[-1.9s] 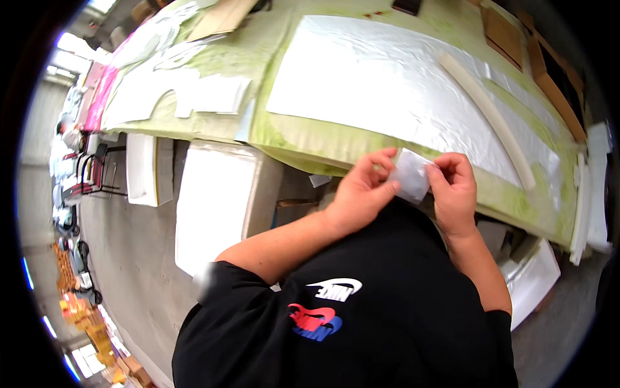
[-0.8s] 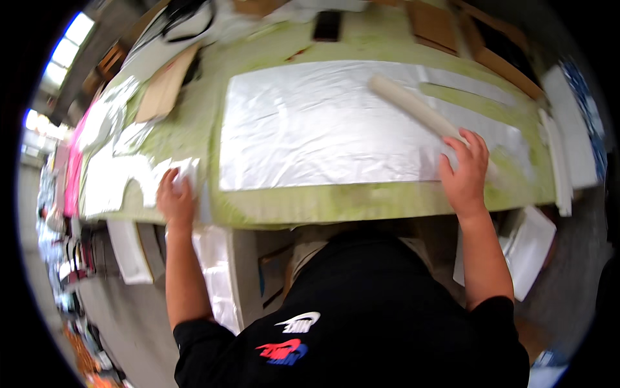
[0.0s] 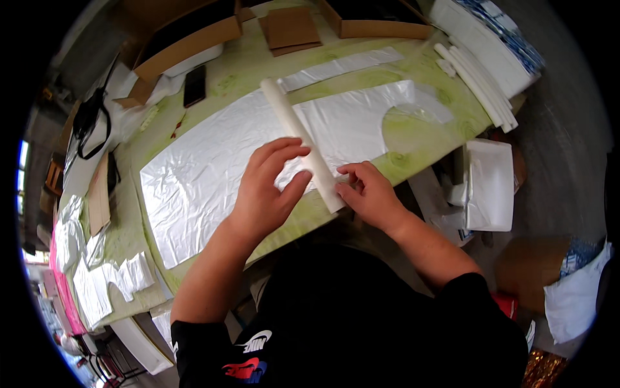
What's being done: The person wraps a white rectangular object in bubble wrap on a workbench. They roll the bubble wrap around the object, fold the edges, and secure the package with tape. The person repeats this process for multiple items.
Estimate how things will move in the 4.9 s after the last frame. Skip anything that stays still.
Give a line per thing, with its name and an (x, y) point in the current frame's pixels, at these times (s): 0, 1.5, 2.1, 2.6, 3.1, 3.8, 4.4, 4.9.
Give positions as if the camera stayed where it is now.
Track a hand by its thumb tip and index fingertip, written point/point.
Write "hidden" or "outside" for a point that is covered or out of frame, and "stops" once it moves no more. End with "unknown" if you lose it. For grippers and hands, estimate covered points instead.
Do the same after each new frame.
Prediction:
thin white plastic sheet: (271, 160) (270, 166) (268, 166) (268, 163) (266, 164) (273, 152) (281, 158) (282, 153)
left hand: (308, 177)/(308, 153) (359, 140)/(351, 136) (359, 136)/(356, 136) (357, 130)/(354, 132) (349, 120)/(348, 124) (353, 99)/(347, 101) (207, 153)/(195, 144) (287, 173)/(274, 140)
right hand: (339, 189)/(340, 173) (374, 172)/(372, 162) (370, 175)/(369, 161) (372, 157)/(375, 148) (378, 147)/(383, 148) (355, 117)/(343, 93) (381, 95)/(386, 80) (334, 169)/(327, 157)

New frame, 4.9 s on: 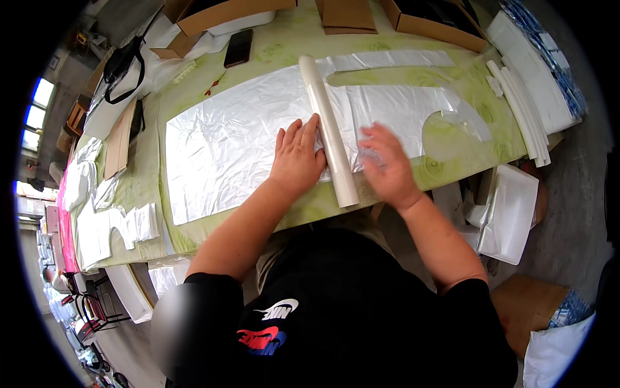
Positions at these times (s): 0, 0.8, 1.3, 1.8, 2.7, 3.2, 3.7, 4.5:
cream-colored tube: (329, 130) (286, 138) (288, 140) (286, 139) (280, 140) (277, 146) (236, 158) (172, 163)
thin white plastic sheet: (315, 131) (311, 131) (322, 124) (311, 127) (283, 129) (278, 131) (236, 146) (176, 159)
left hand: (318, 152)/(312, 116) (302, 161)/(299, 135) (299, 166)/(296, 139) (297, 163)/(293, 139) (300, 154)/(299, 134) (290, 155)/(288, 133) (247, 159)/(252, 145) (201, 169)/(172, 150)
right hand: (367, 159)/(363, 145) (321, 134)/(314, 112) (432, 67)/(450, 60) (340, 105)/(348, 81) (302, 221)/(287, 210) (307, 223)/(290, 216) (246, 218)/(238, 204) (273, 241)/(269, 235)

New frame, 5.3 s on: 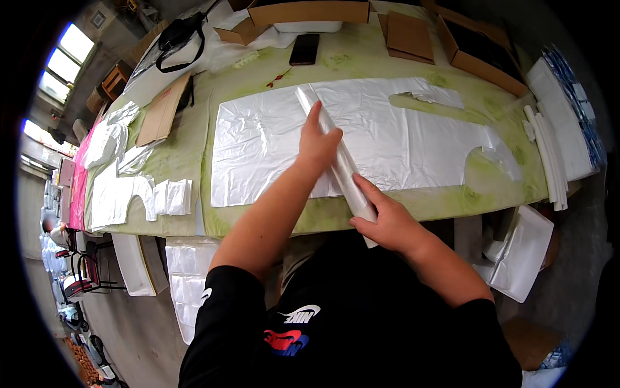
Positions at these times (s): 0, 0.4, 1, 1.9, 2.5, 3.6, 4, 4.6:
cream-colored tube: (338, 163) (360, 171) (391, 203) (387, 177) (378, 187) (401, 133) stops
thin white plastic sheet: (333, 153) (352, 158) (358, 161) (361, 187) (347, 180) (362, 204) (362, 214) (361, 170)
left hand: (335, 130)/(317, 101) (317, 99)/(313, 92) (320, 106)/(316, 102) (351, 246)/(380, 212) (330, 228)/(358, 213) (345, 230)/(368, 195) (352, 228)/(364, 190) (353, 207)/(346, 196)
right hand: (355, 222)/(355, 175) (382, 233)/(381, 186) (420, 282)/(422, 235) (446, 218)/(449, 191) (439, 198)/(433, 174) (384, 219)/(364, 213) (376, 213)/(368, 210) (363, 178)/(365, 173)

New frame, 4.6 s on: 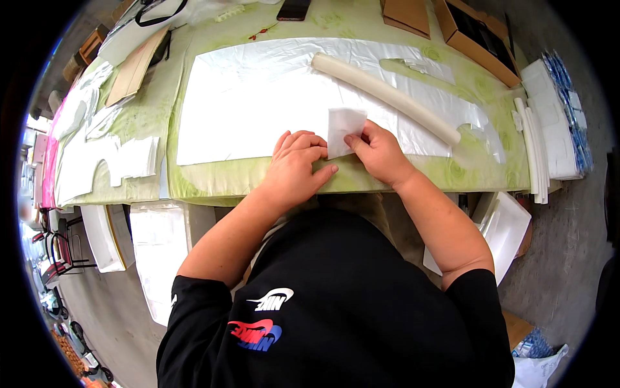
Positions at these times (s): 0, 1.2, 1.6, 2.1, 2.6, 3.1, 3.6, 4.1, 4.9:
cream-colored tube: (389, 95) (389, 95) (389, 95) (389, 95) (389, 95) (389, 95) (389, 95) (389, 95) (381, 117)
thin white plastic sheet: (344, 131) (353, 173) (357, 154) (356, 140) (357, 141) (315, 193) (180, 141) (161, 118) (154, 122)
left hand: (333, 169)/(325, 157) (327, 195)/(354, 173) (338, 163)/(335, 158) (342, 144)/(330, 142) (352, 154)/(355, 125) (321, 190)/(325, 189) (183, 143)/(175, 130) (166, 117)/(165, 105) (394, 131)/(412, 105)
right hand: (346, 138)/(347, 135) (371, 185)/(367, 170) (366, 170)/(369, 163) (365, 147)/(372, 153) (367, 143)/(367, 120) (332, 195)/(328, 168) (334, 191)/(332, 169) (405, 150)/(410, 131) (410, 160)/(420, 143)

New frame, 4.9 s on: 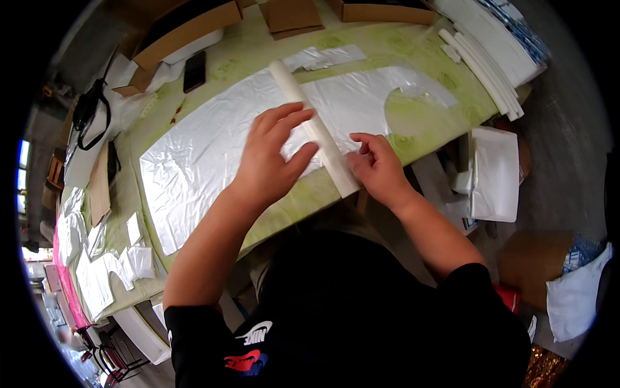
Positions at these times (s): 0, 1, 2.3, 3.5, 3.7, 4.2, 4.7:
cream-colored tube: (314, 128) (289, 136) (289, 136) (281, 145) (267, 153) (265, 159) (272, 151)
left hand: (311, 147)/(311, 114) (358, 118)/(355, 118) (265, 147)/(255, 116) (282, 148)/(277, 133) (268, 174)/(260, 148) (252, 183)/(246, 156) (258, 179)/(247, 155)
right hand: (350, 158)/(353, 137) (383, 151)/(382, 141) (387, 86)/(394, 67) (305, 151)/(293, 136) (271, 147)/(257, 128) (367, 54)/(384, 42) (291, 110)/(297, 83)

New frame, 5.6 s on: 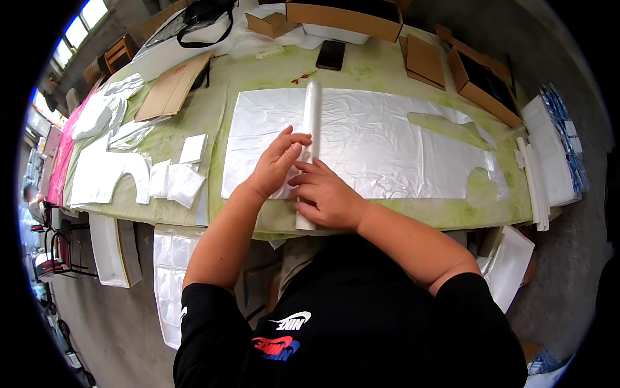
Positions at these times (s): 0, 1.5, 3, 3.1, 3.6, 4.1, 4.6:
cream-colored tube: (310, 153) (351, 153) (413, 226) (418, 248) (442, 257) (393, 172) (423, 141)
thin white plastic sheet: (311, 141) (347, 140) (376, 178) (379, 180) (375, 185) stops
left hand: (298, 147)/(308, 144) (351, 147)/(326, 115) (350, 119)/(346, 117) (354, 120)/(348, 114) (375, 165)/(380, 133) (357, 234)/(384, 210) (358, 235)/(391, 221)
right hand: (300, 208)/(294, 199) (348, 228)/(353, 188) (434, 307)/(438, 269) (438, 325)/(438, 298) (448, 311)/(452, 292) (433, 201)/(439, 183) (407, 211)/(406, 182)

